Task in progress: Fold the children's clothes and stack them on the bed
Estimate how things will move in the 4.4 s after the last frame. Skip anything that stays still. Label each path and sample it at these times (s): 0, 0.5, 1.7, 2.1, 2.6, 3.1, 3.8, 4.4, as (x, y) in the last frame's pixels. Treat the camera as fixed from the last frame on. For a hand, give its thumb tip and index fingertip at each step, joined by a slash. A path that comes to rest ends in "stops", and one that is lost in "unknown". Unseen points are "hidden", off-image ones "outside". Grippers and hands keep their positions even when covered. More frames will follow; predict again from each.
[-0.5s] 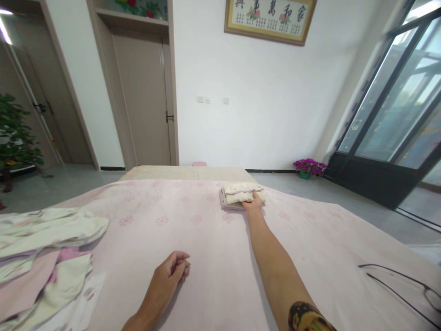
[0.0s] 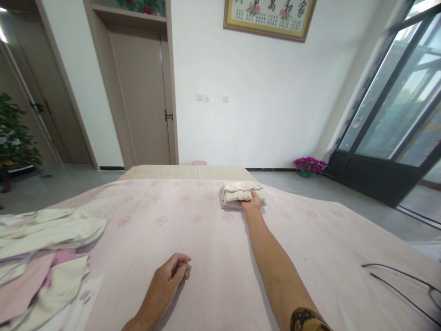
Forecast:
cream long-sleeved patterned child's shirt: (50, 230) (50, 230) (50, 230) (50, 230) (54, 223) (184, 270) (185, 269) (191, 272)
left hand: (188, 264)/(189, 264) (190, 263)/(190, 264) (184, 262)/(189, 258) (129, 254)/(139, 241) (27, 236)/(33, 229) (153, 305)/(166, 284) (138, 291)/(139, 291) (148, 316)/(158, 296)
right hand: (250, 188)/(248, 185) (264, 194)/(269, 187) (210, 254)/(210, 239) (211, 263)/(209, 246) (213, 262)/(211, 248) (231, 252)/(224, 246) (219, 271)/(217, 274) (213, 272)/(210, 273)

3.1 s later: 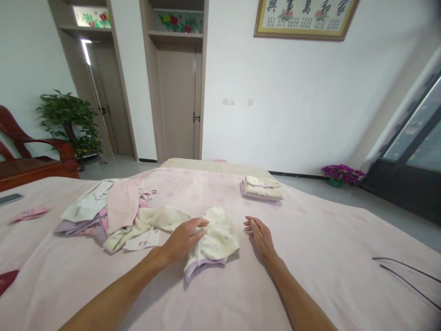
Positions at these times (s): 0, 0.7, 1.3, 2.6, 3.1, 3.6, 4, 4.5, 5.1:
cream long-sleeved patterned child's shirt: (210, 239) (210, 241) (216, 242) (229, 233) (236, 211) (243, 238) (235, 250) (236, 249) (237, 247)
left hand: (204, 231)/(209, 225) (189, 230)/(189, 232) (201, 237)/(205, 231) (195, 219)/(195, 220) (202, 185)/(198, 188) unknown
right hand: (251, 220)/(245, 219) (241, 231)/(240, 233) (240, 221)/(238, 223) (272, 242)/(264, 238) (304, 195)/(301, 198) (323, 178)/(320, 183) (272, 206)/(273, 211) (283, 215)/(284, 221) (297, 225)/(292, 220)

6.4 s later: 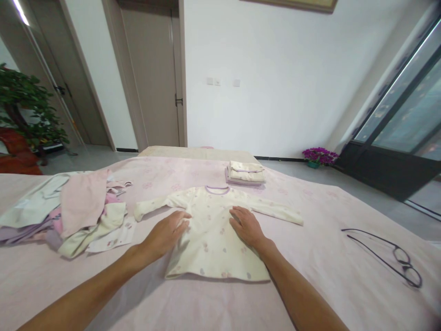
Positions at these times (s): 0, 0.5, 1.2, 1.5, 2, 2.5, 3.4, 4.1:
left hand: (187, 221)/(190, 219) (197, 220)/(194, 208) (204, 236)/(212, 233) (208, 266)/(212, 270) (220, 243)/(222, 240) (209, 200)/(211, 199) (209, 195)/(206, 187) (208, 196)/(206, 188)
right hand: (233, 219)/(231, 211) (252, 240)/(255, 221) (262, 250)/(254, 248) (264, 232)/(259, 232) (249, 220)/(247, 209) (243, 197)/(241, 198) (264, 201)/(265, 194) (272, 209)/(275, 201)

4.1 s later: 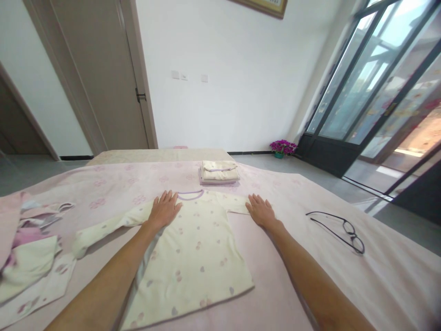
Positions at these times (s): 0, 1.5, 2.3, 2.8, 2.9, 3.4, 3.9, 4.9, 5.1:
cream long-sleeved patterned child's shirt: (193, 248) (189, 246) stops
left hand: (180, 204)/(177, 194) (106, 327)/(123, 318) (135, 316)/(156, 312) (115, 265)/(126, 260) (91, 235)/(96, 228) (83, 217)/(81, 213) (117, 228)/(117, 230) unknown
right hand: (247, 205)/(249, 197) (259, 284)/(246, 266) (224, 244)/(215, 243) (184, 209)/(185, 199) (184, 210)/(186, 200) (185, 209)/(186, 200) (185, 209)/(186, 200) (186, 208)/(188, 198) (191, 206)/(197, 195)

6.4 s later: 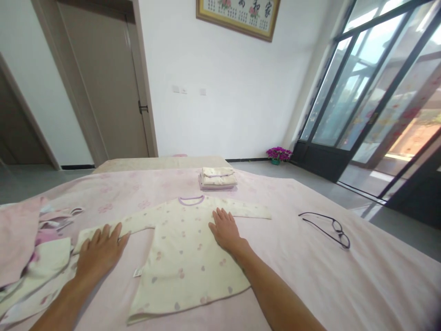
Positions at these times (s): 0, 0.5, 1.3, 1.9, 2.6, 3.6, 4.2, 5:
left hand: (125, 236)/(119, 225) (124, 239)/(120, 228) (124, 240)/(121, 228) (124, 238)/(120, 228) (122, 238)/(120, 228) (121, 236)/(118, 221) (179, 259)/(176, 236) (184, 285)/(188, 251)

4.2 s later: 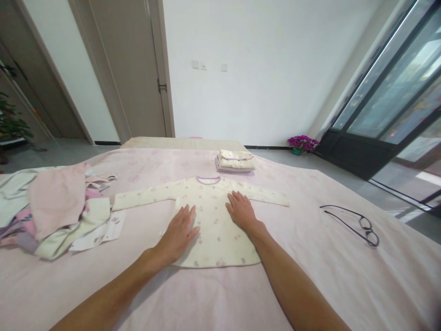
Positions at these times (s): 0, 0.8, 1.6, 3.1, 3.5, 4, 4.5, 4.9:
left hand: (198, 228)/(195, 209) (202, 250)/(206, 224) (200, 250)/(205, 227) (201, 243)/(204, 227) (198, 221)/(194, 206) stops
right hand: (228, 204)/(229, 195) (206, 221)/(211, 205) (225, 218)/(230, 203) (227, 219)/(227, 206) (227, 219)/(226, 206) (227, 218)/(227, 206) (236, 200)/(234, 194) (239, 191)/(240, 184)

